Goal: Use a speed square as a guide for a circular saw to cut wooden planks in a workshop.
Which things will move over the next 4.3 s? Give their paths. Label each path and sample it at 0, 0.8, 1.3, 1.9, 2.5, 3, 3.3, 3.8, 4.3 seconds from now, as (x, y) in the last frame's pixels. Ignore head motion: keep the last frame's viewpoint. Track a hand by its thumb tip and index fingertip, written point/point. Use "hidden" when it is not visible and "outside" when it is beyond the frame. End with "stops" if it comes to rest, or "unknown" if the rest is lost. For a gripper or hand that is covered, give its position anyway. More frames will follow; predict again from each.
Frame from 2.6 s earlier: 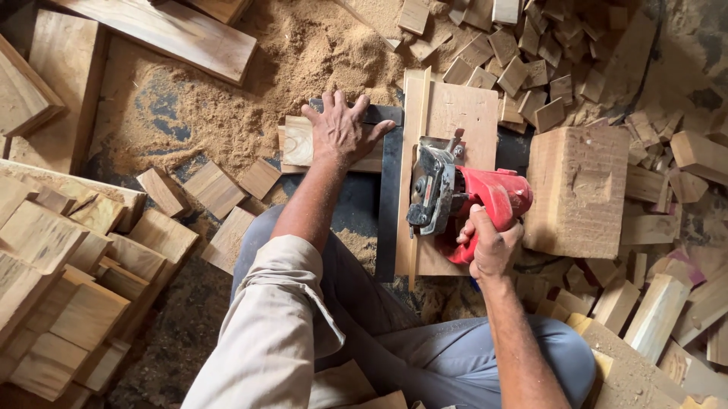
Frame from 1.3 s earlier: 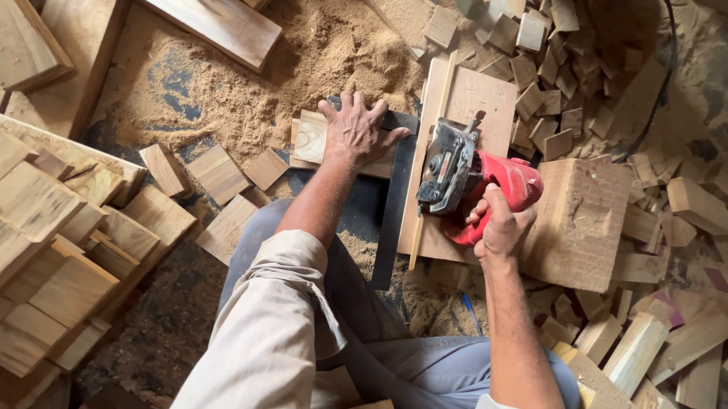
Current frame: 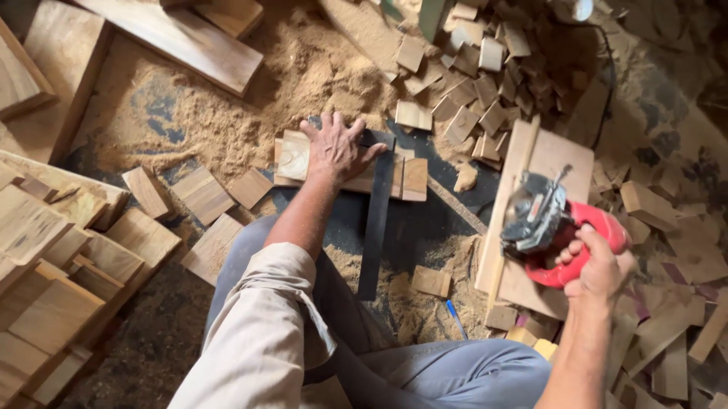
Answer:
red circular saw with wooden base: (555, 225) (463, 224) (452, 204) (456, 170) (481, 161) (575, 259) (581, 234) (572, 237) (572, 237)
right hand: (585, 228)/(588, 223) (487, 235)/(482, 241) (467, 212)/(461, 222) (476, 165)/(472, 170) (510, 155)/(514, 148) (611, 265)/(616, 260) (621, 238)/(620, 233) (417, 200)/(445, 168) (398, 210)/(409, 203)

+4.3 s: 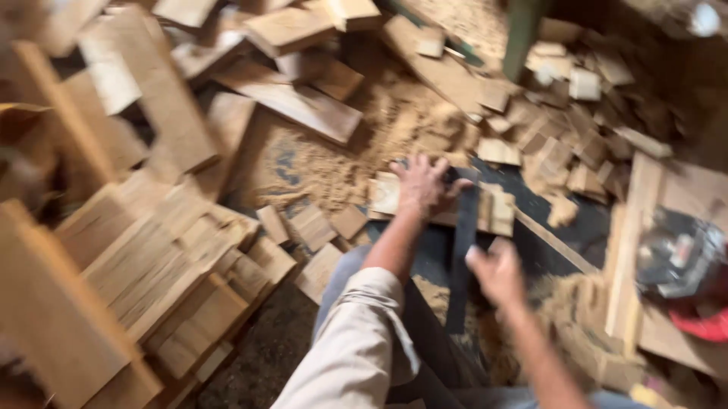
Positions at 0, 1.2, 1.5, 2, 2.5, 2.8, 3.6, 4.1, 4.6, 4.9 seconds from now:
red circular saw with wooden base: (688, 264) (688, 264) (688, 264) (688, 264) (689, 289) (660, 291) (524, 275) (521, 274) (520, 269) (521, 267)
black metal try square: (465, 233) (543, 225) (483, 217) (450, 242) (447, 253) (448, 253) (453, 249) stops
short pale wooden plank: (430, 200) (430, 197) (430, 204) (432, 208) (428, 214) (426, 214) (424, 211) stops
left hand: (469, 182)/(443, 159) (435, 209)/(440, 173) (445, 190)/(436, 157) (460, 194)/(450, 169) (460, 198)/(434, 175) (461, 200)/(435, 175) (457, 189)/(435, 175) stops
right hand: (476, 249)/(488, 244) (499, 279)/(505, 282) (460, 270)/(464, 271) (479, 281)/(500, 273) outside (689, 289)/(702, 283) (542, 288)/(544, 285) (535, 285)/(534, 285) stops

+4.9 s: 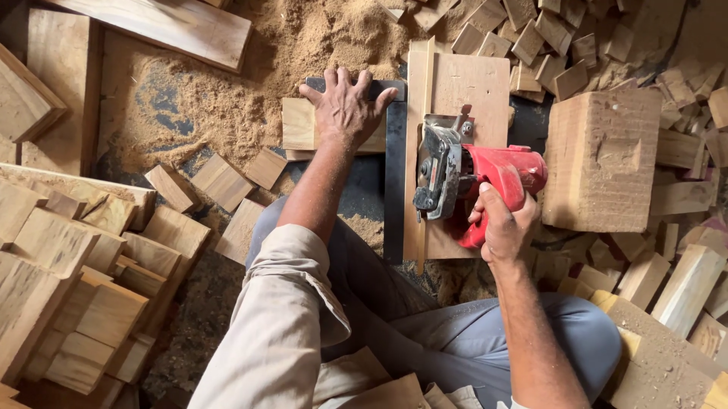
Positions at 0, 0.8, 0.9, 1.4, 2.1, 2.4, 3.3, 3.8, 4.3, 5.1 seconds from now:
red circular saw with wooden base: (470, 175) (468, 170) (468, 169) (465, 170) (463, 161) (463, 157) (459, 133) (457, 118) (457, 86) (636, 186)
short pale wooden plank: (350, 125) (349, 124) (349, 124) (348, 124) (347, 123) (347, 123) (345, 124) (344, 121) (342, 120) (335, 127)
left hand: (391, 89)/(363, 78) (390, 88)/(363, 76) (389, 88)/(362, 77) (387, 86)/(360, 76) (386, 86)/(359, 74) (385, 87)/(358, 73) (381, 86)/(355, 72) (380, 85)/(354, 71) (378, 82)/(351, 67) (383, 93)/(356, 73)
right hand: (486, 187)/(483, 189) (486, 182)/(483, 181) (486, 181)/(483, 180) (483, 182)/(480, 181) (482, 172)/(480, 168) (482, 166)/(481, 162) (481, 140)/(482, 137) (481, 122)/(479, 121) (482, 80)/(480, 75) (679, 183)/(688, 168)

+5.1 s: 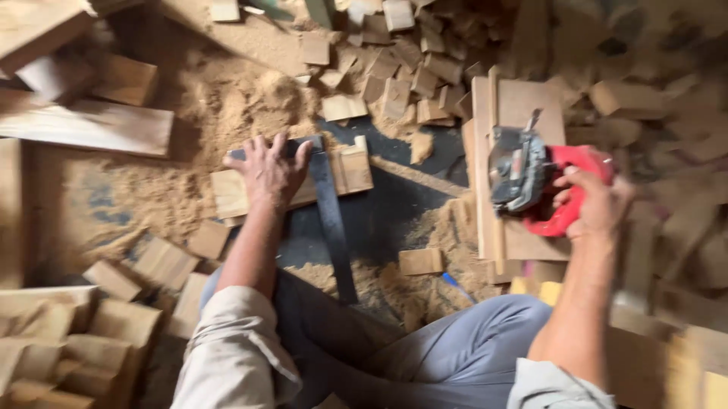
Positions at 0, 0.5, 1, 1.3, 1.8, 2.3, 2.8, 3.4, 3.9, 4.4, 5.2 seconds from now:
red circular saw with wooden base: (539, 180) (530, 163) (530, 148) stops
black metal try square: (328, 208) (333, 204) (333, 205) (328, 201) (338, 148) (381, 92) (355, 113) (352, 132) (356, 144) (342, 151) (358, 167)
short pale wooden plank: (275, 184) (278, 180) (279, 179) (274, 177) (274, 134) (200, 120) outside outside outside outside outside
small rectangular wood offcut: (356, 172) (356, 172) (357, 165) outside hidden hidden hidden hidden hidden hidden hidden
left hand: (309, 145)/(282, 132) (307, 140)/(281, 130) (305, 139)/(278, 129) (300, 136)/(278, 132) (315, 130)/(286, 99) (216, 174)/(140, 134) outside outside outside outside (54, 225)/(5, 219)
right hand: (574, 168)/(578, 154) (564, 150)/(597, 140) (378, 178)/(339, 142) (376, 130)/(402, 92) (345, 201)/(351, 201) (366, 162)/(373, 166) (351, 172)/(357, 172) (352, 186)/(359, 185) (356, 191)/(363, 190) (347, 203)/(352, 202) (347, 223)/(353, 222)

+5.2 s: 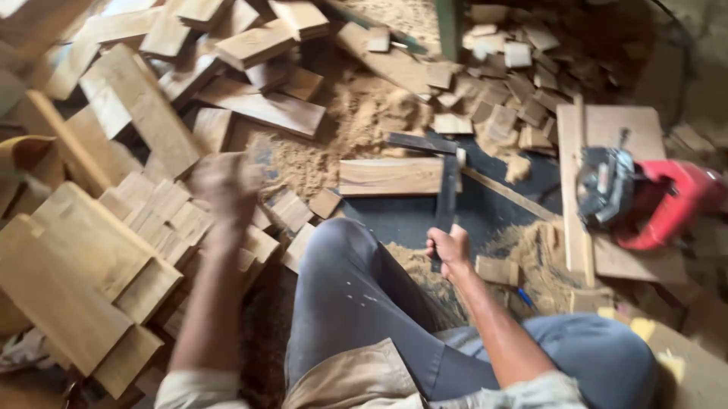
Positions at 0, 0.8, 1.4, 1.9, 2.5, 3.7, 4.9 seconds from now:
red circular saw with wooden base: (631, 193) (631, 193) (631, 193) (631, 193) (631, 193) (631, 193) (609, 207)
black metal try square: (448, 187) (506, 190) (522, 192) (519, 183) (532, 206) (446, 181) (421, 216)
long pinkish wooden plank: (262, 107) (262, 102) (240, 82) (246, 82) (388, 177) (402, 175) (381, 179)
left hand: (255, 170)/(238, 159) (317, 128)/(321, 108) (249, 91)/(257, 42) (260, 69)/(186, 21) (444, 197)/(462, 146) (423, 158)/(413, 130) (414, 166)/(397, 152)
right hand: (430, 233)/(435, 234) (490, 248)/(497, 253) (493, 273)/(503, 274) (488, 272)/(496, 274) (492, 284)/(501, 288) (451, 238)/(456, 238) (621, 192)/(630, 185)

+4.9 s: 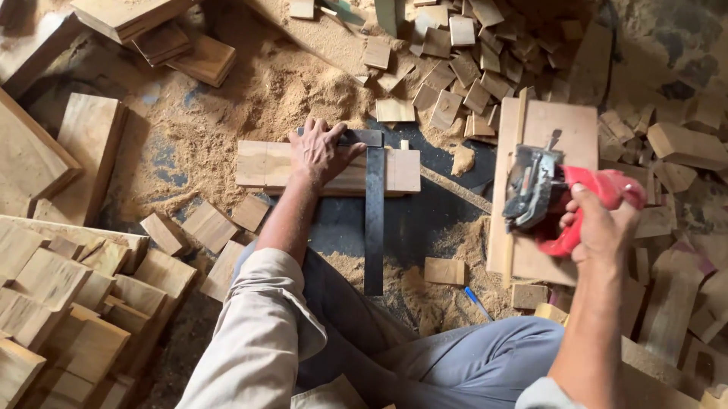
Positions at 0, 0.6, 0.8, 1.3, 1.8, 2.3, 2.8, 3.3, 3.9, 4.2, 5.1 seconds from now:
red circular saw with wooden base: (560, 195) (447, 216) (443, 209) (439, 202) (437, 197) (436, 198) (434, 198) (431, 191) (426, 172) (425, 163) (452, 137)
long pinkish wooden plank: (329, 167) (332, 168) (333, 166) (331, 167) (330, 167) (328, 168) (327, 168) (327, 168) (324, 164) (323, 164) (309, 162)
right hand: (579, 188)/(586, 180) (462, 225)/(465, 217) (457, 221)/(458, 216) (456, 215)/(454, 216) (455, 211)/(453, 212) (454, 214)/(452, 214) (454, 210)/(451, 210) (452, 203)/(450, 204) (449, 182)/(448, 181) (449, 170)/(449, 169) (490, 131)/(491, 131)

